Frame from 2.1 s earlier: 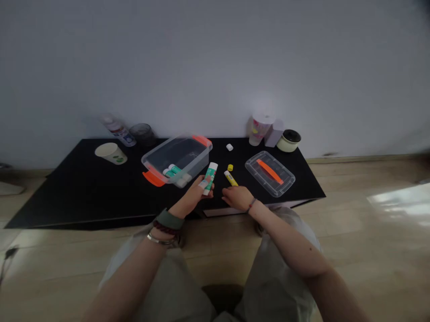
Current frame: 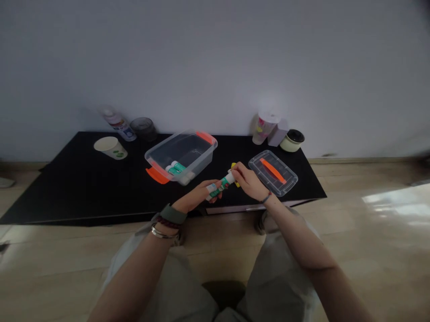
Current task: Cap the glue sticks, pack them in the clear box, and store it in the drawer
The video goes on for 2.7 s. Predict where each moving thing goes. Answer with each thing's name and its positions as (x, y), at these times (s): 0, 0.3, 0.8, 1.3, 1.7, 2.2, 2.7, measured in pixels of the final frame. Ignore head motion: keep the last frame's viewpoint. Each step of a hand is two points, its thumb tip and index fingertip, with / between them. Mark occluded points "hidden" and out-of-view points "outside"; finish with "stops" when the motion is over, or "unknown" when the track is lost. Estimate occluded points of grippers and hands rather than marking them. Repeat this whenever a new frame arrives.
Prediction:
green glue stick: (220, 187) (224, 189) (223, 189) (225, 188) (225, 190) (227, 193) (224, 190)
left hand: (223, 182)/(225, 190) (230, 189)/(226, 196) (228, 192)/(228, 189) (232, 192)/(232, 193) (232, 194)/(232, 190) (233, 195)/(234, 201) (230, 196)/(229, 192)
right hand: (232, 172)/(233, 175) (232, 173)/(236, 179) (230, 172)/(233, 180) (231, 172)/(235, 182) (232, 174)/(233, 181) (230, 179)/(235, 187) (230, 176)/(231, 184)

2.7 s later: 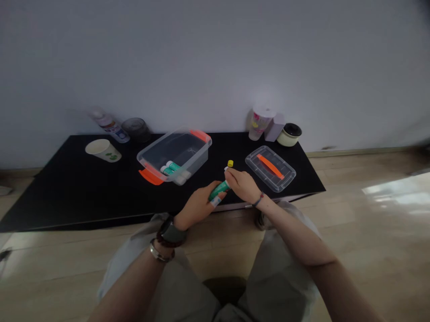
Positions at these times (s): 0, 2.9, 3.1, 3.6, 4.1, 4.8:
green glue stick: (219, 189) (181, 164) stops
white glue stick cap: (228, 182) hidden hidden (174, 159) stops
yellow glue stick: (229, 171) (229, 171) (229, 171) (230, 173) (212, 174) (212, 181)
left hand: (225, 194)/(224, 190) (184, 162)/(186, 162) (188, 151)/(194, 146) (217, 194)/(221, 191) (217, 174)/(219, 177) (218, 172)/(219, 178)
right hand: (225, 174)/(227, 182) (215, 190)/(215, 176) (225, 177)/(228, 170) (231, 179)/(236, 174) (213, 184)/(217, 180) (230, 170)/(227, 164)

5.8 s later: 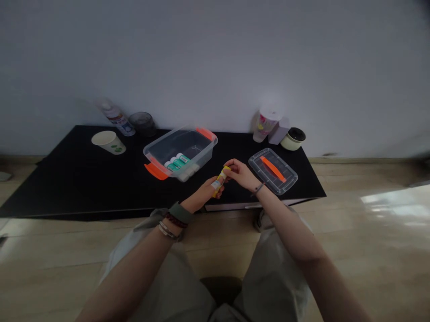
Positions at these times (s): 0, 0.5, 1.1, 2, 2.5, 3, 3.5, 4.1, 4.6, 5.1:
green glue stick: (183, 159) (183, 159) (183, 159) (183, 159) (183, 159) (183, 159) (183, 159) (183, 159) (183, 159) (231, 172)
white glue stick cap: (179, 156) (179, 156) (179, 156) (179, 156) (179, 156) (179, 156) (179, 156) (179, 156) (179, 156) (228, 165)
yellow glue stick: (219, 182) (223, 187) (225, 184) (226, 178) (224, 178) (222, 176) (231, 170) (241, 157) (235, 167) (233, 170)
yellow glue stick cap: (227, 168) (229, 179) (228, 178) (234, 169) (232, 169) (233, 170) (243, 164) (254, 154) hidden hidden
clear box with orange latches: (181, 155) (181, 155) (181, 155) (181, 155) (181, 155) (181, 155) (180, 154) (204, 161) (214, 169) (214, 168)
left hand: (226, 175)/(227, 182) (229, 180)/(228, 187) (230, 182)/(228, 189) (228, 179)/(226, 187) (224, 181)/(224, 181) (220, 178)/(221, 169) (184, 173)/(188, 163) (183, 184)/(198, 177) (193, 195)/(212, 188) (193, 194)/(212, 188)
right hand: (222, 171)/(225, 168) (224, 172)/(230, 174) (226, 169)/(232, 175) (226, 167)/(229, 173) (225, 167)/(228, 174) (224, 167)/(230, 172) (234, 162)/(239, 166) (247, 154)/(248, 153) (236, 166)/(234, 164) (230, 159)/(229, 159)

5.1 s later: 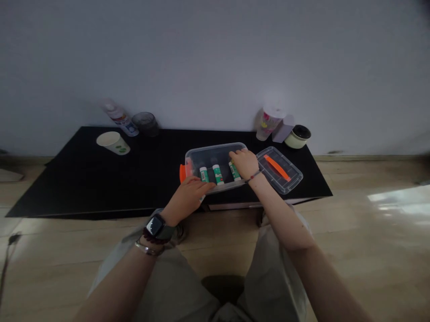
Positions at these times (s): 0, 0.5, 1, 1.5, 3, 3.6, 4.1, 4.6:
green glue stick: (234, 171) (228, 173) (244, 174) stops
yellow glue stick: (238, 169) (235, 171) (232, 173) (254, 174) stops
clear box with orange latches: (217, 167) (218, 167) (219, 168) (221, 167) (221, 167) (230, 171) stops
clear lid with orange handle: (277, 170) (277, 170) (277, 170) (276, 169) (279, 168) (260, 167) (233, 165) (233, 163)
left hand: (197, 194)/(216, 187) (197, 193)/(215, 187) (197, 194)/(215, 187) (205, 184)/(208, 169) unknown
right hand: (234, 158)/(232, 158) (236, 162)/(235, 165) (228, 176)/(233, 170) (272, 161)/(277, 162) (275, 166)/(278, 159) unknown

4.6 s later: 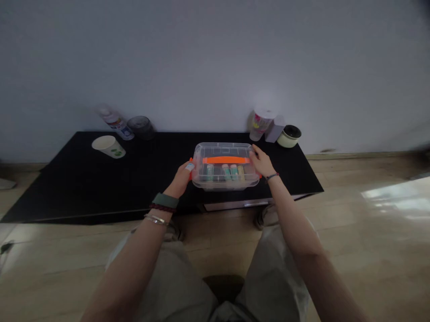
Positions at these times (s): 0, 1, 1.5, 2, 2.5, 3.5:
left hand: (197, 162)/(197, 167) (196, 163)/(190, 153) (194, 163)/(194, 152) (193, 163)/(194, 151) (195, 163)/(194, 159) (203, 164)/(194, 148)
right hand: (250, 152)/(249, 145) (252, 152)/(248, 143) (248, 151)/(247, 145) (247, 152)/(247, 145) (249, 156)/(249, 155) (249, 153)/(249, 148)

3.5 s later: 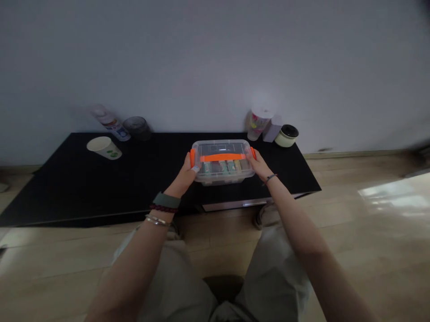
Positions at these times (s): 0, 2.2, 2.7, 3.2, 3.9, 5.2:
clear box with orange latches: (222, 164) (223, 165) (223, 165) (223, 165) (224, 165) (253, 226)
clear lid with orange handle: (222, 158) (223, 158) (223, 158) (223, 158) (224, 156) (252, 223)
white drawer: (250, 203) (253, 202) (256, 202) (257, 218) (249, 227) (260, 240)
left hand: (200, 165)/(191, 149) (201, 199)/(210, 192) (209, 210)/(216, 203) (217, 230)/(226, 221) (217, 252)/(228, 245) (217, 270)/(228, 262)
right hand: (246, 153)/(246, 148) (244, 200)/(242, 202) (244, 201)/(245, 201) (235, 233)/(234, 230) (229, 157)/(224, 153) (255, 225)/(252, 216)

